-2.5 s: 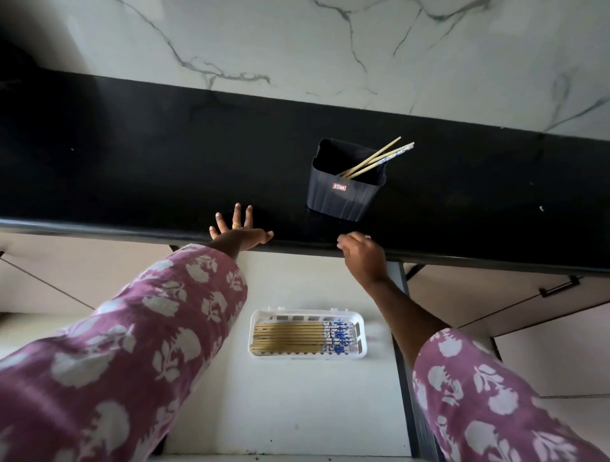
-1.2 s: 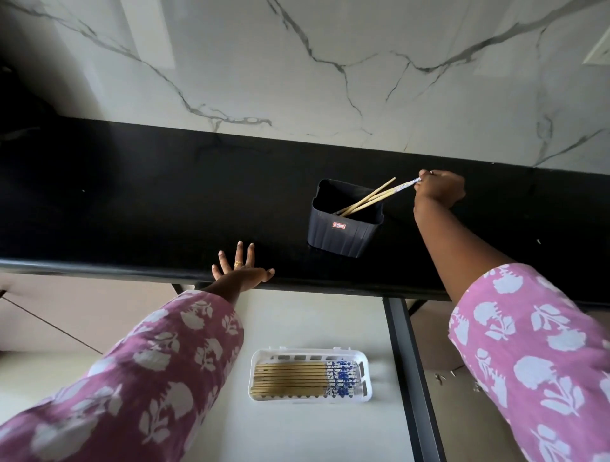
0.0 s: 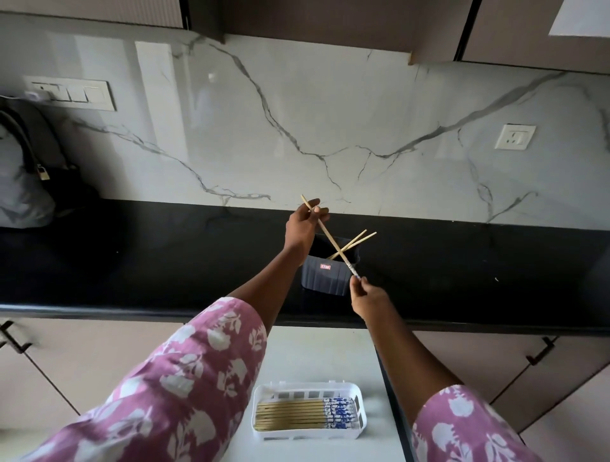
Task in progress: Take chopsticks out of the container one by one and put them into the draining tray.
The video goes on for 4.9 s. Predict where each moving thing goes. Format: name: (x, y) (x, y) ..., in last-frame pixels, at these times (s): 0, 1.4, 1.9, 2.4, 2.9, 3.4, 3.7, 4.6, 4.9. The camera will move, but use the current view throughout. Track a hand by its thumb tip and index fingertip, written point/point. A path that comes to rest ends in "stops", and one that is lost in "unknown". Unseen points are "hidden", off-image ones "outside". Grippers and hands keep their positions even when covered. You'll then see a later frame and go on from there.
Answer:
wooden chopstick with blue patterned end: (331, 238) (289, 384) (290, 404) hidden hidden hidden hidden hidden hidden
wooden chopstick with blue patterned end: (350, 247) (350, 247) (350, 247) (350, 247) (350, 247) (346, 252) (346, 249) (411, 213) (372, 232)
left hand: (316, 210)/(319, 205) (272, 304)/(245, 289) (276, 308)/(249, 290) (272, 307)/(247, 294) (275, 303)/(251, 301) (275, 303)/(252, 296) (274, 305)/(248, 292) (275, 304)/(249, 292) (278, 302)/(251, 287)
right hand: (359, 278)/(357, 290) (311, 390)/(310, 394) (312, 410)/(310, 415) (312, 362)/(311, 367) (357, 251)/(356, 252) (360, 237)/(366, 242) (359, 235)/(363, 238) (436, 198)/(435, 197) (396, 213)/(394, 208)

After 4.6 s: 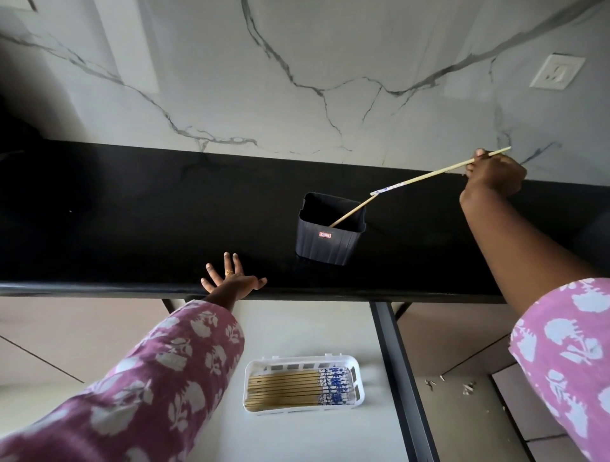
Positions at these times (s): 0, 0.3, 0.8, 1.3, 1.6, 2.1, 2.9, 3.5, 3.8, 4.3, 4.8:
wooden chopstick with blue patterned end: (440, 171) (390, 196) (311, 332) (299, 369) (299, 374) (300, 376) hidden hidden hidden hidden hidden
wooden chopstick with blue patterned end: (351, 213) (351, 213) (351, 213) (351, 213) (351, 213) (351, 213) (351, 213) (352, 216) (345, 211) (347, 212) (367, 188)
right hand: (477, 153)/(474, 151) (423, 172)/(423, 166) (296, 300)/(295, 299) (278, 375)/(276, 374) (268, 379)/(268, 379) (262, 379)/(261, 381) (318, 308)/(309, 310) (367, 199)/(375, 211) (360, 202)/(364, 199) (357, 195)/(364, 201) (392, 165)/(387, 161)

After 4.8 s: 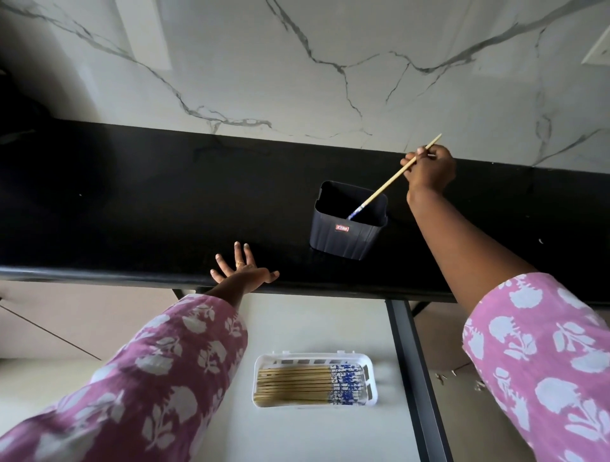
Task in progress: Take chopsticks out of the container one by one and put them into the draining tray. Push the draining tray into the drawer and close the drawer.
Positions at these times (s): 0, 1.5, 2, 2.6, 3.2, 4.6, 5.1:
wooden chopstick with blue patterned end: (393, 179) (314, 370) hidden hidden hidden hidden hidden
white plastic draining tray: (315, 380) (315, 380) (315, 380) (315, 382) (314, 400) (315, 408) (315, 408)
kitchen drawer with black handle: (305, 396) (305, 396) (305, 396) (305, 396) (305, 396) (309, 457) (308, 405)
left hand: (278, 271)/(247, 248) (281, 271)/(250, 245) (276, 272)/(244, 247) (256, 394)/(255, 393) (246, 413)/(254, 401) outside outside
right hand: (422, 153)/(417, 149) (285, 370)/(281, 374) (304, 359)/(300, 361) (377, 392)/(371, 387) (375, 412)/(371, 407) outside outside

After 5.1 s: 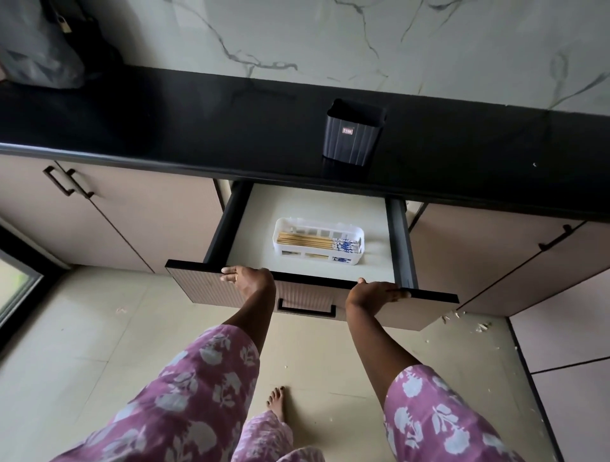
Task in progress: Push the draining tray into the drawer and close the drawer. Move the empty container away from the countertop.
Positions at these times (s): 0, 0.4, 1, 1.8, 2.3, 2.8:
kitchen drawer with black handle: (314, 248) (317, 222) (320, 201) stops
dark ribbed plastic container: (353, 132) (353, 132) (353, 132) (353, 128) (331, 119) (330, 115)
left hand: (256, 277)/(222, 272) (271, 229)/(239, 229) (267, 192)/(246, 193) (328, 108)/(329, 112) (306, 104)/(304, 104) (294, 88)/(296, 89)
right hand: (362, 279)/(399, 288) (363, 236)/(394, 244) (377, 204)/(401, 208) (384, 118)/(379, 121) (364, 107)/(362, 109) (361, 79)/(365, 84)

